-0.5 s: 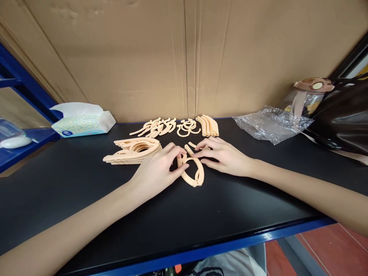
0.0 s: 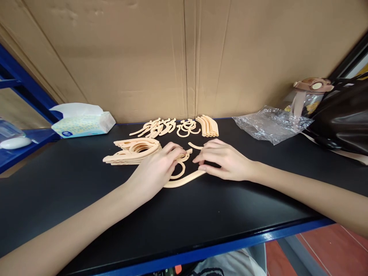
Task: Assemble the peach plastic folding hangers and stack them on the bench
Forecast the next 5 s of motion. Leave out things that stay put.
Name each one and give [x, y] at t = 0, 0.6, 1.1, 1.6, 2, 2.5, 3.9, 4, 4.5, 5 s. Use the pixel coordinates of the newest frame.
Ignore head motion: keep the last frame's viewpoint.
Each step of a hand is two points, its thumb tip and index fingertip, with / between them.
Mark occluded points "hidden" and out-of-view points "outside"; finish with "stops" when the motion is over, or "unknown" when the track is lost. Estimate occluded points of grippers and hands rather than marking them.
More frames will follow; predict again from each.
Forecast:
peach folding hanger: [178, 172] [176, 170] [179, 167] [183, 168] [185, 162] [184, 164] [185, 165] stops
peach hanger end piece: [196, 146] [201, 146] [201, 153] [205, 161] [202, 155] [205, 158] [207, 160] [207, 160] [208, 163] [207, 167]
left hand: [177, 159]/[185, 157] [171, 159]/[186, 157] [194, 184]/[192, 184] [193, 178]/[188, 180] [194, 169]/[185, 174] [194, 170]/[189, 173] [194, 172]/[196, 174] [194, 172]/[196, 174] [194, 173]/[193, 178] [195, 175]/[191, 180]
right hand: [200, 168]/[196, 164] [208, 150]/[204, 144] [211, 156]/[204, 161] [204, 162]/[203, 162] [204, 156]/[203, 157] [205, 160]/[207, 164] [201, 167]/[212, 169] [201, 167]/[211, 169] [201, 168]/[212, 169] [201, 173]/[213, 167]

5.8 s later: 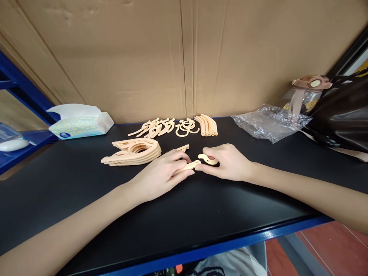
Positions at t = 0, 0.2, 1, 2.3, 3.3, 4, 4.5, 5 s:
peach folding hanger: [184, 166] [184, 165] [186, 166] [187, 166] [186, 165] [181, 168] [183, 171] [186, 177]
peach hanger end piece: [209, 160] [208, 161] [208, 162] [207, 166] [211, 171] [201, 164] [194, 158] [195, 181]
left hand: [192, 173]/[190, 177] [192, 172]/[191, 175] [195, 174]/[189, 179] [194, 176]/[191, 177] [195, 177]/[191, 179] [184, 164]/[192, 163] [180, 159]/[184, 160] [180, 157]/[180, 156]
right hand: [197, 168]/[216, 166] [195, 166]/[215, 165] [198, 169]/[217, 173] [199, 172]/[213, 178] [202, 174]/[215, 173] [206, 167]/[204, 167] [205, 163]/[204, 165] [201, 202]/[201, 180]

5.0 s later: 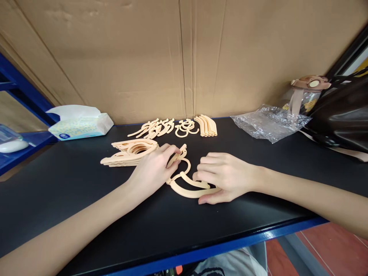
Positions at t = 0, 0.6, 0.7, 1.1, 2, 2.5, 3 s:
peach folding hanger: [185, 178] [182, 168] [182, 168] [184, 167] [189, 165] [192, 157] [191, 155]
peach hanger end piece: [194, 182] [196, 163] [195, 160] [194, 156] [185, 172] [182, 168] [180, 167]
left hand: [179, 159]/[179, 157] [168, 157]/[180, 153] [168, 157]/[181, 153] [173, 157]/[181, 153] [192, 179]/[192, 154] [190, 173]/[190, 143] [189, 171]/[190, 142]
right hand: [200, 203]/[200, 181] [200, 170]/[198, 168] [200, 168]/[198, 165] [202, 163]/[202, 163] [197, 173]/[197, 164] [203, 144]/[205, 147] [202, 146]/[202, 154]

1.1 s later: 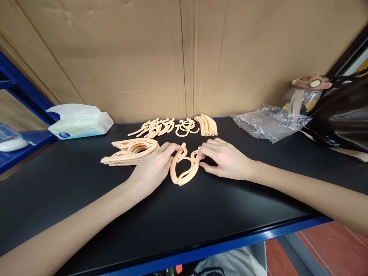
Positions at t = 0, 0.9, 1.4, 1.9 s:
peach folding hanger: [185, 166] [190, 164] [193, 156] [192, 154]
peach hanger end piece: [195, 156] [186, 171] [182, 167] [181, 166]
left hand: [174, 156]/[182, 152] [193, 178]/[193, 154] [191, 172]/[191, 141] [190, 170]/[191, 141]
right hand: [203, 162]/[203, 162] [197, 172]/[198, 163] [204, 143]/[206, 146] [203, 145]/[203, 153]

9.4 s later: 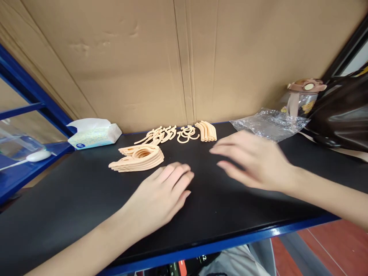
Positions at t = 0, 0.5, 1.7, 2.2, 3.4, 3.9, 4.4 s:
curved peach hanger arm: [212, 130] [212, 130] [211, 130] [215, 123] [194, 157] stops
left hand: [187, 199]/[191, 180] [199, 170]/[196, 155] [197, 170]/[196, 155] [196, 168]/[194, 150] [185, 159]/[184, 157] stops
right hand: [217, 168]/[208, 158] [198, 158]/[202, 156] [211, 135]/[210, 132] [223, 124]/[219, 124] [215, 128]/[210, 127] [213, 129]/[211, 132] [217, 132]/[216, 133]

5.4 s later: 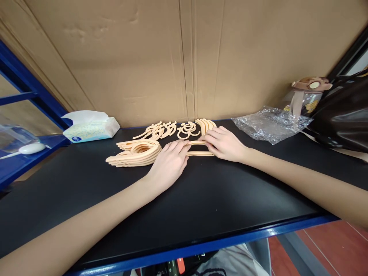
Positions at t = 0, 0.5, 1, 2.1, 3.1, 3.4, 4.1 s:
curved peach hanger arm: [198, 143] [197, 151] stops
peach hanger end piece: [143, 134] [143, 134] [143, 134] [143, 134] [145, 133] [148, 127] [151, 129]
left hand: [187, 156]/[192, 146] [186, 156]/[189, 152] [187, 155]/[190, 148] [191, 152]/[188, 142] [151, 135]/[150, 131] [153, 129]/[149, 125] [159, 139]/[157, 130]
right hand: [206, 144]/[200, 142] [202, 158]/[202, 150] [202, 156]/[204, 153] [207, 156]/[199, 152] stops

